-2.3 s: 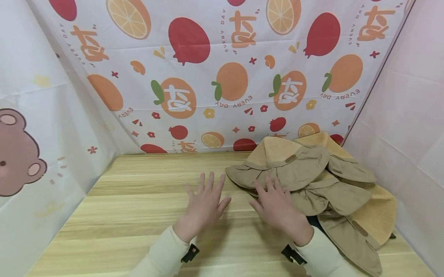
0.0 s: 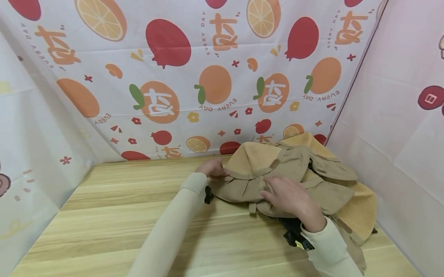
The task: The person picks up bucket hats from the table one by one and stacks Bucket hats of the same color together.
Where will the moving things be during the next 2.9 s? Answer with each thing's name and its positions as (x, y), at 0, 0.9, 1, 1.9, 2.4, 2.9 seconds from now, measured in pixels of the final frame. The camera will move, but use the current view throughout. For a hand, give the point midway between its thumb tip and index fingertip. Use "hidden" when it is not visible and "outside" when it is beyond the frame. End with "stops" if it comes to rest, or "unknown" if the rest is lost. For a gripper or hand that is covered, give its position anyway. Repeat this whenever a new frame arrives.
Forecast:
tan bucket hat with woven crown: (257, 171) (234, 184) (235, 184) (227, 186) (217, 185) (193, 181)
left hand: (215, 174) (188, 182) (188, 181) (180, 182) (169, 182) (141, 178)
right hand: (250, 188) (258, 166) (259, 164) (254, 171) (249, 171) (227, 168)

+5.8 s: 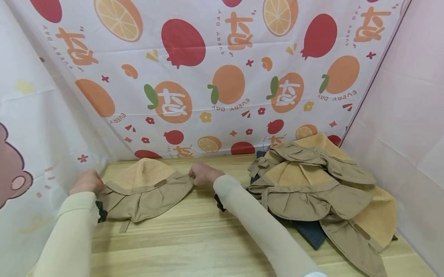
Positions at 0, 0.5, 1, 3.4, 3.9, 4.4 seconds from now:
tan bucket hat with woven crown: (321, 156) (321, 156) (321, 156) (322, 157) (325, 155) (327, 149)
right hand: (178, 180) (180, 183) (185, 175) (343, 164) (349, 161) (350, 152)

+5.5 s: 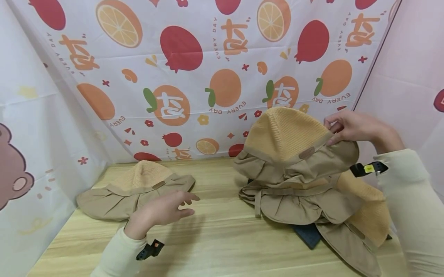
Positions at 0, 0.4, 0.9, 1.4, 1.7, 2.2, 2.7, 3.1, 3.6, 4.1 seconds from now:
tan bucket hat with woven crown: (291, 152) (256, 176) (227, 187) (217, 190) (210, 196) (203, 199) (194, 198) (188, 192) (180, 188) (175, 189)
left hand: (185, 210) (181, 195) (176, 190) (166, 197) (157, 203) (143, 202) (135, 200) (130, 198) (119, 194) (114, 192)
right hand: (319, 141) (283, 158) (256, 173) (244, 180) (239, 184) (237, 196) (231, 196) (224, 183) (219, 181) (216, 181)

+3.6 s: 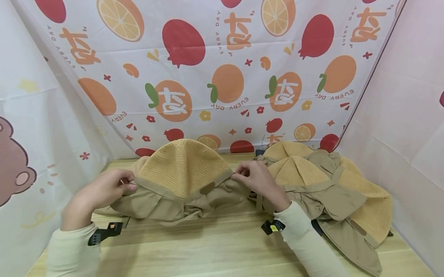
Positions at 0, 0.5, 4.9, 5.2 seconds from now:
tan bucket hat with woven crown: (182, 184) (178, 185) (143, 182) (145, 182)
right hand: (221, 178) (219, 178) (172, 170) (158, 171)

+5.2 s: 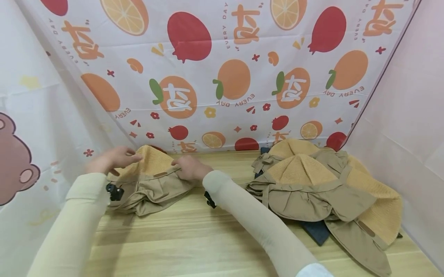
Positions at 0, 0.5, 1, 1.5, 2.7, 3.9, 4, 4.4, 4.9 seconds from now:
right hand: (162, 169) (154, 182) (155, 184) (160, 181) (253, 170) (277, 167) (281, 167) (305, 169) (324, 178)

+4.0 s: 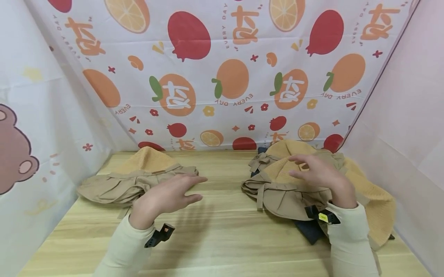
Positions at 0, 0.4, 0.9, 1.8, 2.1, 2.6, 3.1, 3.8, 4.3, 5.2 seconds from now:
tan bucket hat with woven crown: (295, 186) (295, 186) (297, 187) (290, 186) (279, 188) (267, 192) (254, 193) (243, 193) (233, 189) (214, 180)
left hand: (192, 190) (192, 191) (191, 190) (190, 189) (191, 190) (194, 188) (200, 196) (184, 194) (178, 188) (160, 173)
right hand: (277, 167) (300, 169) (319, 179) (310, 172) (300, 170) (287, 170) (276, 169) (268, 174) (261, 173) (240, 169)

